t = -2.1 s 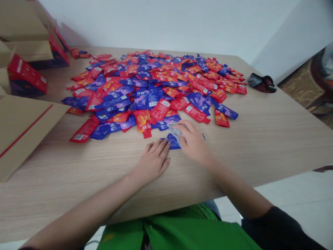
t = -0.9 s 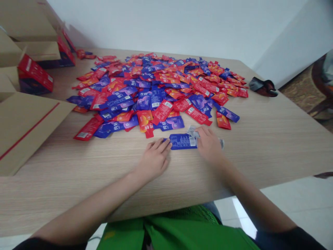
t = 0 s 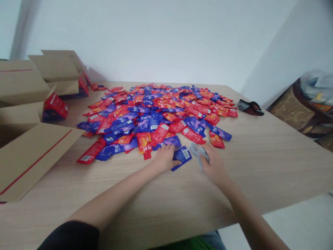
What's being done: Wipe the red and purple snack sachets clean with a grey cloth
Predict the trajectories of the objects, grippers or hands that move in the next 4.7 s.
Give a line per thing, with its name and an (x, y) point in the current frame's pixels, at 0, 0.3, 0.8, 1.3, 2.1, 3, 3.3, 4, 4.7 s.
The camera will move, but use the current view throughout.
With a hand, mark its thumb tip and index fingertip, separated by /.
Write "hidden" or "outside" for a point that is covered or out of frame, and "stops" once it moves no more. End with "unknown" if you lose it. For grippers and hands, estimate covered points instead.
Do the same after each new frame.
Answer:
grey cloth: (200, 153) (201, 153) (200, 159) (199, 160) (203, 161) (204, 156) (177, 177) (195, 158) (197, 153)
purple snack sachet: hidden hidden hidden hidden hidden (182, 180) (182, 179) (177, 165) (178, 163)
left hand: (180, 163)/(176, 150) (159, 124)/(162, 118) (151, 104)/(148, 99) (163, 124)/(152, 116) (153, 110)/(148, 99) (168, 193)/(171, 175) (170, 193)/(169, 186) (168, 188)/(175, 174) (166, 185)/(172, 171)
right hand: (202, 154)/(197, 149) (204, 154)/(198, 149) (196, 161)/(188, 156) (196, 161)/(189, 156) (200, 162)/(193, 157) (205, 156)/(203, 148) (171, 183)/(167, 180) (191, 160)/(187, 154) (191, 157)/(189, 149)

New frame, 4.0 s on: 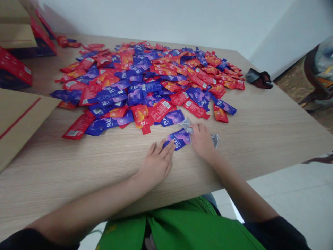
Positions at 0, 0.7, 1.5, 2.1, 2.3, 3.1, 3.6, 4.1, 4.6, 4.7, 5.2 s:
grey cloth: (197, 132) (200, 127) (200, 130) (202, 138) (198, 134) (207, 141) (201, 140) (209, 135) (209, 135) (209, 134) (204, 134)
purple snack sachet: (178, 140) (179, 137) (183, 140) (186, 145) (185, 146) (187, 140) (183, 142) (185, 136) (181, 139) stops
left hand: (169, 160)/(175, 147) (167, 158)/(172, 145) (167, 160)/(174, 147) (170, 162)/(176, 149) (171, 162)/(177, 149) (168, 159)/(175, 148) (178, 152)/(176, 138) (178, 160)/(177, 146) (169, 161)/(173, 146) stops
right hand: (192, 134)/(188, 128) (192, 131)/(191, 124) (194, 127)/(197, 127) (195, 136)/(193, 132) (193, 135)/(190, 129) (201, 138)/(198, 136) (194, 139)/(191, 133) (205, 132)/(203, 127) (184, 135)/(179, 132) (191, 130)/(187, 126) (188, 135)/(184, 130)

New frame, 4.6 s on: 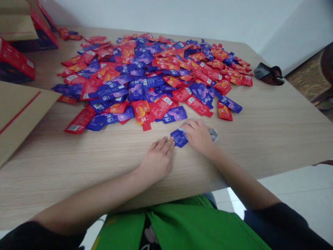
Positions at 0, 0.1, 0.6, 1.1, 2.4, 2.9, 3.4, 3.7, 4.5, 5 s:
grey cloth: (211, 134) (211, 133) (206, 132) (216, 136) (208, 126) (208, 126) (208, 126) (208, 126) (212, 130) (179, 145)
left hand: (168, 158)/(174, 144) (168, 159)/(173, 144) (166, 159)/(172, 144) (166, 156)/(172, 143) (144, 56)/(149, 58) (142, 58)/(141, 53) (169, 64)/(175, 61) (175, 54)/(176, 58) (169, 163)/(173, 153) (170, 165)/(171, 153)
right hand: (185, 133)/(180, 129) (193, 128)/(188, 124) (189, 133)/(185, 128) (195, 134)/(193, 130) (164, 50)/(152, 51) (148, 49)/(141, 45) (176, 68)/(177, 66) (186, 58)/(180, 55) (201, 138)/(198, 123) (180, 149)/(171, 142)

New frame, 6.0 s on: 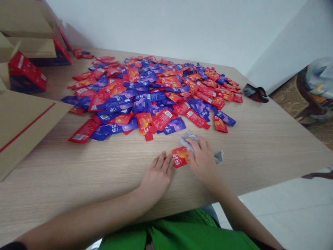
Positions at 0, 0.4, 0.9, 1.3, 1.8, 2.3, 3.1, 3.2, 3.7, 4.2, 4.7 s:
grey cloth: (196, 144) (205, 143) (209, 148) (199, 151) (204, 153) (210, 147) (208, 149) (207, 147) (182, 157) (183, 155) (189, 155)
left hand: (169, 171)/(173, 160) (168, 171)/(173, 160) (168, 171)/(173, 160) (168, 171)/(173, 160) (166, 169)/(172, 159) (176, 158)/(171, 147) (169, 166)/(173, 162) (167, 167)/(172, 159) stops
right hand: (188, 150)/(184, 141) (200, 149)/(197, 142) (203, 144)/(205, 138) (190, 151)/(187, 144) (194, 155)/(189, 148) (194, 148)/(192, 138) (201, 155)/(194, 144) (203, 149)/(202, 137) (180, 157)/(172, 149) (186, 160)/(176, 152) (190, 159)/(182, 151)

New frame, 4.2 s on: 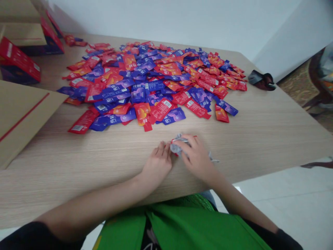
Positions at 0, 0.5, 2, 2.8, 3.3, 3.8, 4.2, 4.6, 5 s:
grey cloth: (181, 146) (188, 145) (211, 134) (211, 134) (211, 134) (211, 134) (207, 129) (191, 138) (178, 129)
left hand: (166, 158)/(170, 149) (165, 157)/(171, 149) (153, 48)/(154, 41) (166, 87)/(172, 86) (170, 83)/(175, 84) (162, 158)/(168, 148) stops
right hand: (184, 150)/(175, 142) (189, 149)/(180, 142) (156, 50)/(157, 43) (170, 91)/(175, 87) (188, 89)/(180, 85) (196, 146)/(188, 138) (204, 131)/(201, 123) (174, 141)/(172, 134) (174, 134)/(168, 125)

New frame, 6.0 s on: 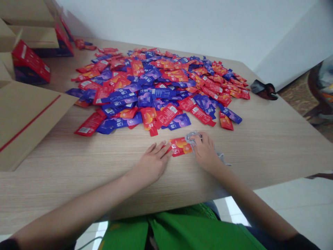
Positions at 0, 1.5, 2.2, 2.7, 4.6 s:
grey cloth: (199, 142) (204, 138) (199, 138) (201, 147) (216, 141)
red snack sachet: (182, 146) (183, 144) (185, 153) (183, 153) (175, 98)
left hand: (164, 162)/(172, 153) (176, 147)/(175, 140) (169, 170)/(173, 157) (168, 170)/(169, 164) (165, 100)/(170, 97)
right hand: (197, 144)/(191, 138) (203, 137)/(198, 133) (197, 136)/(192, 130) (198, 147)/(193, 140) (185, 97)/(181, 98)

